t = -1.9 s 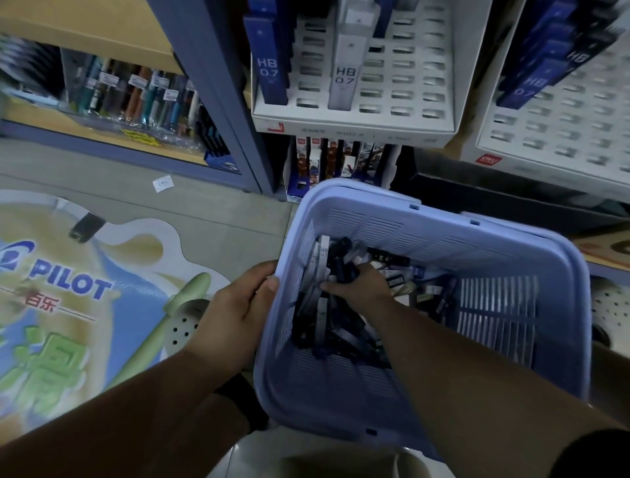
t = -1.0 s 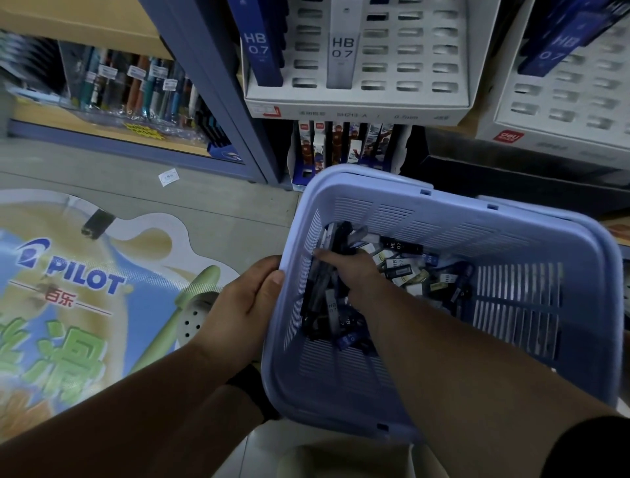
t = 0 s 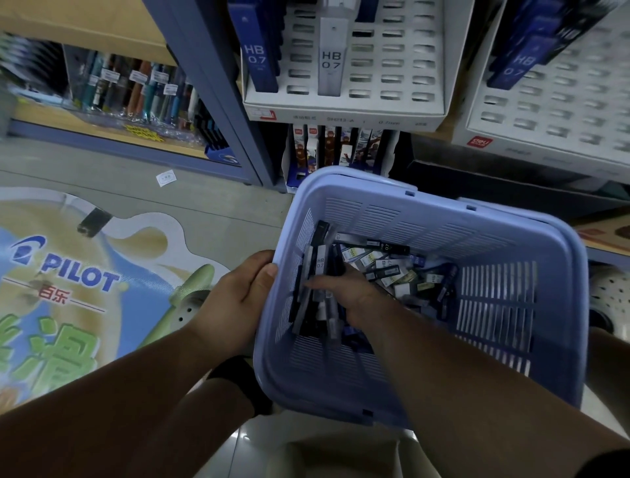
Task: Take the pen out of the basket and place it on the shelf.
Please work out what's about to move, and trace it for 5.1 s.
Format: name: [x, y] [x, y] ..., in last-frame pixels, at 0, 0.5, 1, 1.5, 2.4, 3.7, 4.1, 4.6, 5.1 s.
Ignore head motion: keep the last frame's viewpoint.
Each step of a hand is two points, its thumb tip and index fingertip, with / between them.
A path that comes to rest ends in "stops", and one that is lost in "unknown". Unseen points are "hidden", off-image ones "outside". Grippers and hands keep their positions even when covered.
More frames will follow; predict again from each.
blue plastic basket: [418, 301] [409, 295] [383, 277] stops
bunch of pencil lead cases: [327, 286] [367, 280] [434, 281] outside outside outside outside outside outside
white HB lead case: hidden hidden [432, 338] outside outside outside outside outside outside
left hand: [271, 263]/[287, 260] [275, 262]/[278, 244] [411, 326]/[414, 318] [551, 367]/[578, 352] outside outside outside outside [629, 180]/outside
right hand: [302, 286]/[312, 273] [345, 271]/[356, 260] [409, 258]/[412, 235] outside outside outside outside outside outside

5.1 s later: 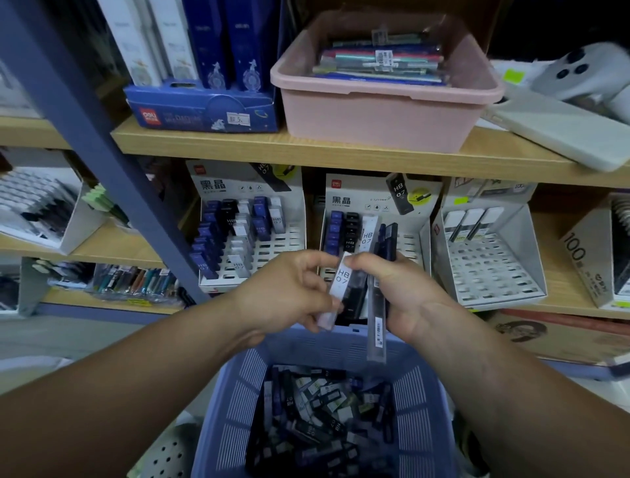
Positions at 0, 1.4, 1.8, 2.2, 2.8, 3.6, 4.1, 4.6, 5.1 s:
bunch of pencil lead cases: [376, 281] [390, 274] [397, 275] [385, 277] [349, 296] [371, 277] [367, 273] [379, 266] [395, 261]
white HB lead case: [336, 291] [277, 218] stops
white HB lead case: [366, 244] [379, 239] [385, 240] [373, 242] [324, 270] [264, 224] [270, 227] [276, 228] [278, 231]
white HB lead case: [377, 323] [400, 321] [407, 323] [398, 322] [373, 350] [387, 323] [383, 321] [386, 312] [369, 305]
black lead case: hidden hidden hidden hidden [343, 316] [363, 289] [359, 288] [366, 278] [372, 267]
left hand: [338, 308]/[343, 264] [270, 214]/[271, 211] [270, 215]/[272, 210] [268, 220]/[272, 215] [328, 253]/[326, 245] [257, 218]/[252, 216] [263, 219]/[264, 215] [272, 216]/[276, 212] [374, 315]/[363, 293]
right hand: [341, 261]/[343, 253] [357, 260]/[362, 261] [366, 260]/[369, 258] [350, 263]/[359, 260] [307, 290]/[310, 274] [331, 266]/[338, 270] [329, 268]/[335, 269] [344, 251]/[348, 253] [361, 239]/[376, 236]

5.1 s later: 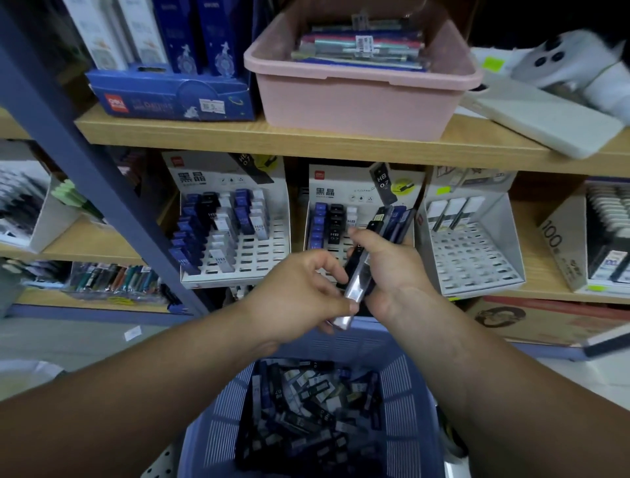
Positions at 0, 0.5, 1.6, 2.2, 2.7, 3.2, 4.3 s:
bunch of pencil lead cases: [379, 251] [379, 246] [355, 254] [356, 250] [353, 249] [343, 271] [301, 256]
white HB lead case: [352, 296] [321, 263] [267, 265] [257, 230] stops
black lead case: [356, 258] [361, 258] [343, 269] [345, 265] [342, 267] [334, 286] [172, 210]
left hand: [358, 306]/[346, 284] [317, 283]/[319, 233] [274, 246]/[275, 232] [251, 223]/[251, 217] [279, 204]/[276, 209] [332, 263]/[323, 268] [161, 195]/[163, 181]
right hand: [345, 230]/[360, 227] [345, 228]/[350, 225] [318, 249]/[332, 234] [320, 244]/[333, 234] [313, 242]/[329, 230] [300, 282]/[314, 257] [265, 254]/[283, 248]

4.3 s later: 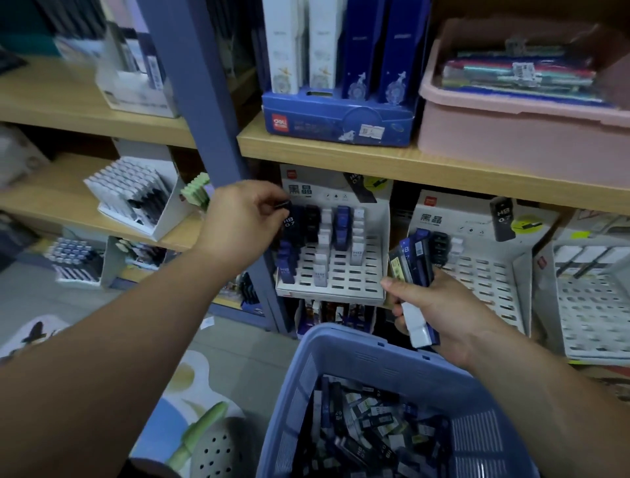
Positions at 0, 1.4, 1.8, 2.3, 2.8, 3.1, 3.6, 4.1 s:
bunch of pencil lead cases: [414, 288] [460, 290] [468, 292] [466, 292] [467, 298] [474, 301] [469, 298] [444, 302]
black lead case: [290, 223] [312, 228] [313, 229] [312, 229] [312, 230] [313, 231] stops
white-capped 100 lead case: [411, 301] [456, 307] [466, 309] [464, 308] [464, 313] [470, 320] [466, 314] [441, 320]
left hand: [284, 208]/[286, 194] [301, 211]/[315, 201] [303, 212]/[316, 205] [301, 210]/[314, 201] [300, 214]/[311, 208] [304, 222]/[311, 218] [305, 243]/[291, 215] [322, 240]/[304, 221]
right hand: [377, 280]/[393, 276] [423, 280]/[426, 275] [431, 282]/[436, 276] [429, 280]/[439, 275] [428, 287]/[436, 284] [435, 292]/[441, 290] [429, 288]/[441, 282] [404, 296]/[416, 290]

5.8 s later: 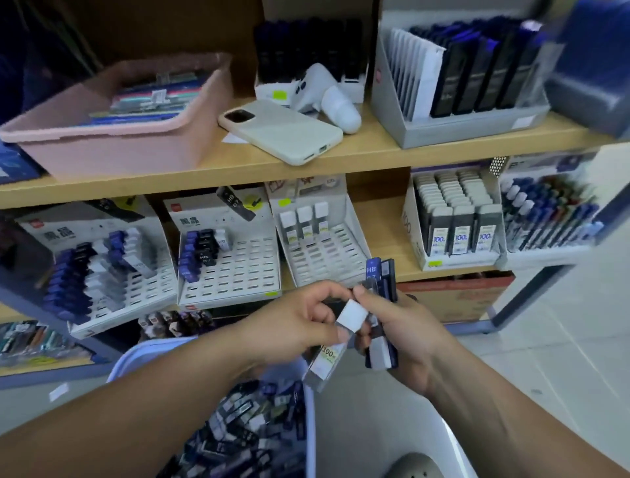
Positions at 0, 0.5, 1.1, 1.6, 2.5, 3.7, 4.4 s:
bunch of pencil lead cases: [380, 311] [424, 296] [418, 293] [409, 289] [384, 260] [363, 281] [364, 278]
white-capped 100 lead case: [335, 345] [338, 216] stops
white-capped 100 lead case: [379, 343] [420, 323] [413, 321] [405, 316] [362, 280] [286, 223] [290, 231]
left hand: [348, 334]/[358, 306] [334, 206]/[329, 200] [334, 203]/[337, 197] [333, 200]/[336, 194] [361, 303]/[349, 299] [270, 212]/[280, 199] [279, 218]/[287, 210]
right hand: [348, 288]/[345, 296] [394, 272]/[400, 275] [388, 270]/[391, 273] [381, 263]/[385, 269] [368, 233]/[362, 244] [344, 263]/[343, 266] [344, 266]/[340, 257]

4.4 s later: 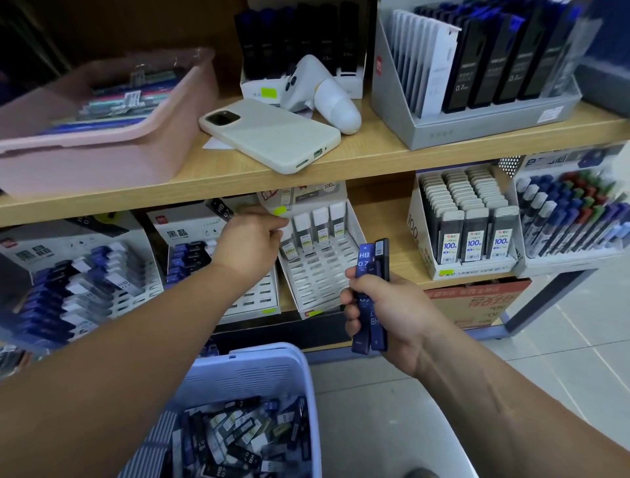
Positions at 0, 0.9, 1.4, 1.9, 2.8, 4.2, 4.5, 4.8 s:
bunch of pencil lead cases: [371, 296] [240, 360] [257, 330] [274, 312] [262, 307] [184, 330] [201, 310] [206, 306]
blue HB lead case: [365, 274] [201, 336] [158, 292] [171, 296] [176, 297] stops
blue HB lead case: hidden [256, 397] [265, 352] [281, 332] [263, 327] [56, 314] [72, 272] [86, 271]
left hand: [275, 228]/[284, 219] [184, 326]/[192, 315] [142, 286]/[147, 279] [158, 290]/[165, 281] [211, 323]/[216, 332] [57, 291]/[53, 277] [68, 256]/[54, 252] [72, 269]/[65, 266]
right hand: [348, 282]/[344, 272] [191, 351]/[195, 349] [223, 315]/[220, 310] [244, 301]/[237, 289] [231, 282]/[228, 283] [139, 308]/[142, 324] [163, 291]/[165, 308] [169, 287]/[172, 304]

